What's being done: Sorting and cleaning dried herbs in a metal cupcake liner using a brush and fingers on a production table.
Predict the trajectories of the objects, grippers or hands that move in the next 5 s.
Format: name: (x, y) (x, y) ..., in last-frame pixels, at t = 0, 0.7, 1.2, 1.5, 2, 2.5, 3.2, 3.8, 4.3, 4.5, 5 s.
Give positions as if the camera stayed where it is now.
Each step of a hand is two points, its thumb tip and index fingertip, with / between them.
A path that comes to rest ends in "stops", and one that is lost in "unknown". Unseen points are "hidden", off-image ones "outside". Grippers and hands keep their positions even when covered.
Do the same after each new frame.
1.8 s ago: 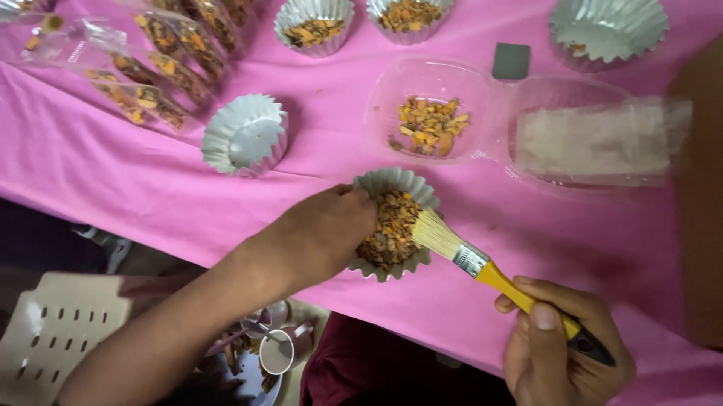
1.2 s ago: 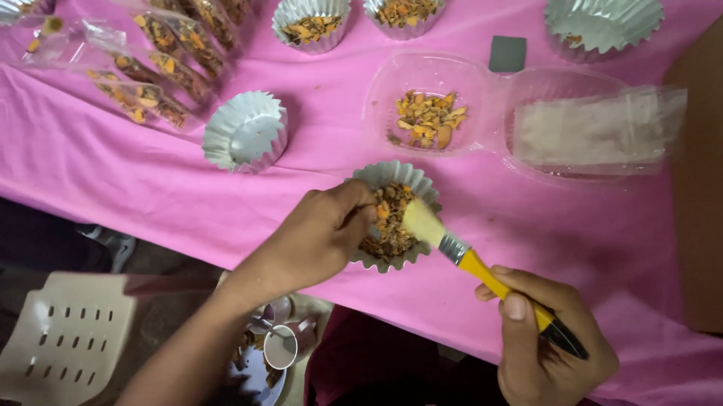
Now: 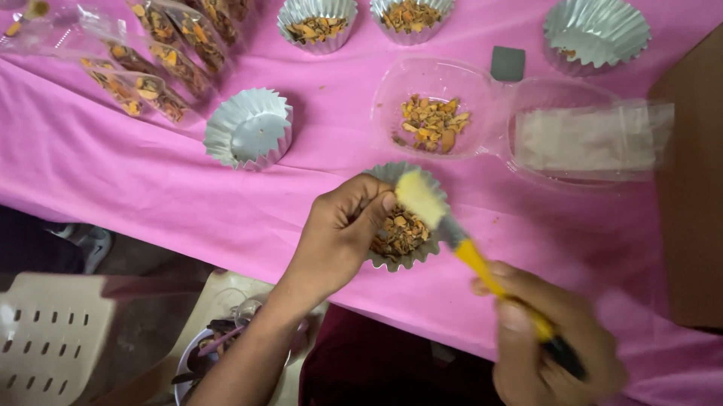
yellow-handled paintbrush: (486, 271) (533, 260) (504, 265) (508, 272) (510, 273) (505, 273) (506, 275) (508, 273) (491, 282) (460, 294) (424, 231)
orange dried herb chip: (393, 196) (407, 208) (439, 109) hidden hidden hidden hidden hidden hidden hidden hidden
pale yellow dried herb chip: hidden hidden hidden hidden hidden hidden hidden (389, 217) (386, 216) (387, 217) (395, 259)
left hand: (390, 195)/(387, 215) (397, 206)/(408, 216) (420, 107)/(423, 114) (348, 211)/(365, 218) (358, 220)/(368, 228) (366, 219)/(366, 229) (374, 220)/(377, 231) (380, 211)/(366, 230) (375, 214)/(379, 228) (374, 215)/(379, 228) (385, 257)/(388, 279)
right hand: (513, 295)/(509, 265) (580, 293)/(559, 272) (536, 283)/(524, 264) (545, 289)/(530, 272) (545, 290)/(535, 272) (541, 289)/(527, 272) (540, 291)/(526, 271) (543, 291)/(527, 271) (518, 304)/(507, 281) (488, 310)/(478, 285) (415, 268)/(409, 256)

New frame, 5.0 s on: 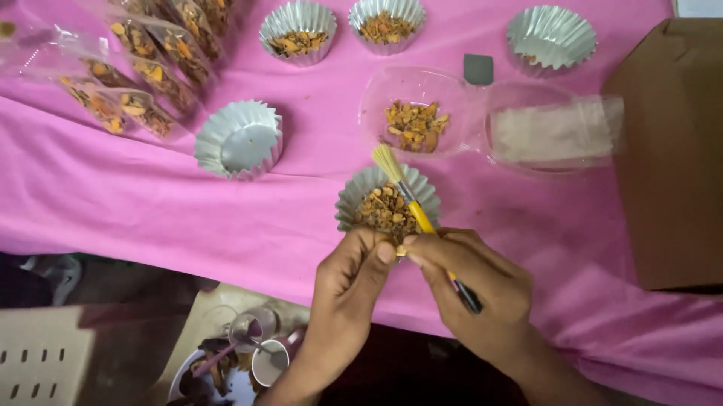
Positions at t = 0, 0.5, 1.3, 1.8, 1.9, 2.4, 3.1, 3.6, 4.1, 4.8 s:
yellow-handled paintbrush: (424, 222) (456, 283) (491, 264) (526, 261) (526, 256) (520, 266) (514, 266) (507, 265) (468, 258) (414, 215)
pale yellow dried herb chip: (400, 250) (380, 229) hidden hidden hidden hidden hidden hidden hidden hidden
orange-brown dried herb chip: hidden hidden hidden hidden hidden hidden hidden (389, 206) (379, 205) (390, 232)
left hand: (391, 248)/(394, 270) (384, 240)/(390, 252) (412, 101)/(403, 116) (407, 212)/(393, 225) (400, 218)/(394, 226) (390, 209)/(383, 224) (359, 230)/(370, 238) (383, 217)/(377, 231) (377, 221)/(381, 229) (390, 243)/(391, 251)
right hand: (418, 257)/(412, 245) (471, 301)/(465, 280) (511, 278)/(500, 259) (554, 274)/(547, 259) (554, 274)/(547, 258) (546, 277)/(537, 262) (537, 279)/(530, 262) (531, 276)/(524, 258) (484, 283)/(474, 257) (400, 236)/(398, 220)

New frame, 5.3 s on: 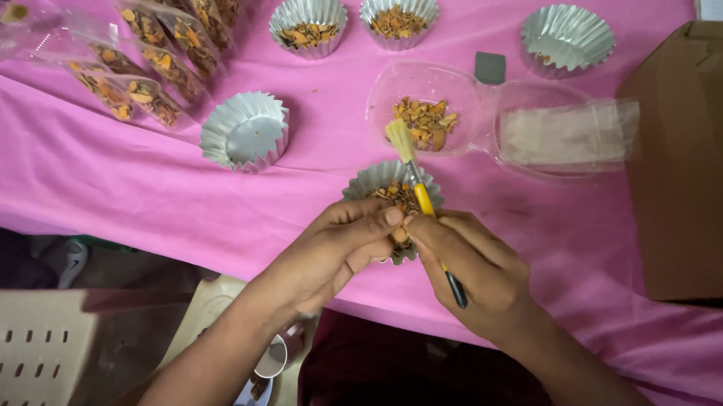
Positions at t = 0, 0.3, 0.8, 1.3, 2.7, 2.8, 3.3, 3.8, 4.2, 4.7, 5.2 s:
yellow-handled paintbrush: (426, 208) (431, 212) (514, 229) (493, 272) (530, 262) (532, 263) (536, 250) (477, 266) (493, 258) (492, 274) (508, 255)
orange-brown dried herb chip: (399, 233) (407, 236) (412, 217) (405, 197) hidden hidden hidden hidden hidden hidden hidden
left hand: (397, 216)/(410, 229) (407, 223)/(412, 229) (404, 218)/(398, 229) (403, 204)/(392, 221) (365, 221)/(385, 225) (378, 211)/(386, 228) (399, 198)/(390, 214) (394, 183)/(395, 200) (395, 188)/(392, 207) (402, 121)/(406, 130) (360, 180)/(396, 176)
right hand: (423, 230)/(415, 223) (428, 233)/(419, 226) (516, 261)/(521, 219) (514, 295)/(495, 259) (560, 273)/(541, 255) (557, 272)/(539, 254) (562, 268)/(541, 242) (500, 275)/(481, 252) (510, 278)/(494, 254) (511, 286)/(493, 265) (530, 273)/(518, 251)

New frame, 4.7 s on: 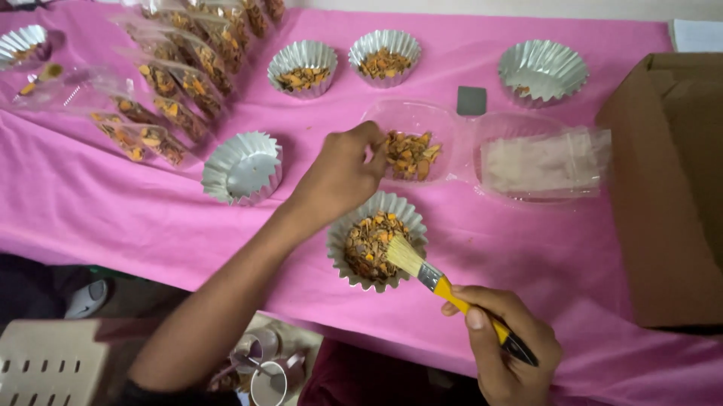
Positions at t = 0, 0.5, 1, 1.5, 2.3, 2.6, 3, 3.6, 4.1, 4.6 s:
yellow-handled paintbrush: (456, 298) (474, 279) (473, 285) (478, 286) (483, 283) (485, 285) (474, 291) (438, 284) (437, 300) (475, 284)
left hand: (378, 154)/(381, 162) (340, 209)/(374, 205) (393, 253)/(384, 247) (364, 225)/(361, 226) (358, 236)/(358, 244) (367, 240)/(366, 250) (375, 223)/(359, 235) (360, 221)/(361, 236) (367, 213)/(365, 228) (373, 143)/(390, 140)
right hand: (473, 309)/(458, 289) (493, 296)/(485, 275) (497, 299)/(489, 280) (505, 301)/(497, 283) (511, 300)/(503, 282) (513, 302)/(505, 284) (499, 304)/(489, 287) (456, 300)/(444, 277) (455, 311)/(442, 286) (501, 300)/(487, 280)

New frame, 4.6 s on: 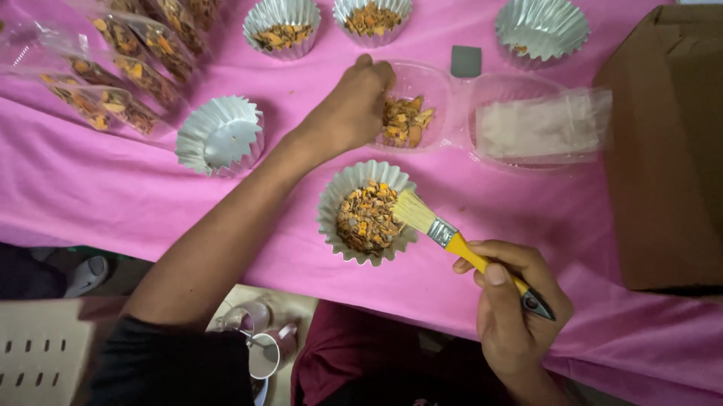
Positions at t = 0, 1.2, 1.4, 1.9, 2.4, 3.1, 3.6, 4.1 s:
yellow-handled paintbrush: (469, 254) (484, 257) (486, 259) (483, 257) (484, 260) (473, 257) (394, 207) (394, 221)
small orange dried herb chip: hidden hidden hidden hidden hidden (361, 202) (366, 228) (371, 244)
left hand: (360, 108)/(379, 104) (386, 214)/(385, 219) (390, 221)/(394, 230) (346, 205)/(344, 214) (354, 215)/(344, 230) (353, 213)/(362, 208) (365, 234)/(366, 238) (364, 240)/(372, 247)
right hand: (496, 269)/(482, 249) (514, 273)/(501, 257) (516, 274)/(502, 257) (512, 275)/(501, 256) (515, 274)/(500, 258) (502, 273)/(487, 255) (373, 236)/(372, 218) (387, 245)/(374, 241)

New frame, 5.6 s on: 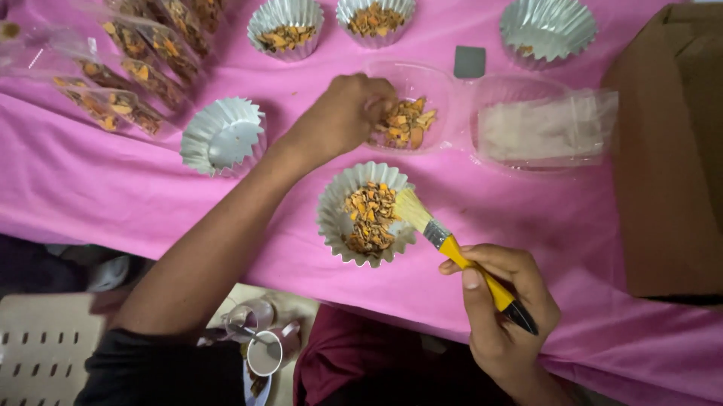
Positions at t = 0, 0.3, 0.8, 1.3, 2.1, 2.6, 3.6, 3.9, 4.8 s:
yellow-handled paintbrush: (461, 259) (478, 253) (476, 254) (456, 250) (457, 257) (460, 258) (462, 257) (462, 257) (477, 258)
left hand: (381, 110)/(390, 120) (338, 181)/(349, 198) (363, 218)/(358, 231) (348, 214)/(349, 223) (344, 194)/(348, 203) (352, 205)/(362, 203) (363, 229)/(351, 238) (353, 200)/(343, 214) (351, 238)/(369, 234)
right hand: (470, 271)/(470, 253) (487, 268)/(491, 251) (484, 269)/(487, 255) (465, 271)/(451, 257) (466, 271)/(453, 259) (472, 271)/(459, 258) (474, 272)/(465, 257) (474, 273)/(465, 258) (491, 274)/(481, 259)

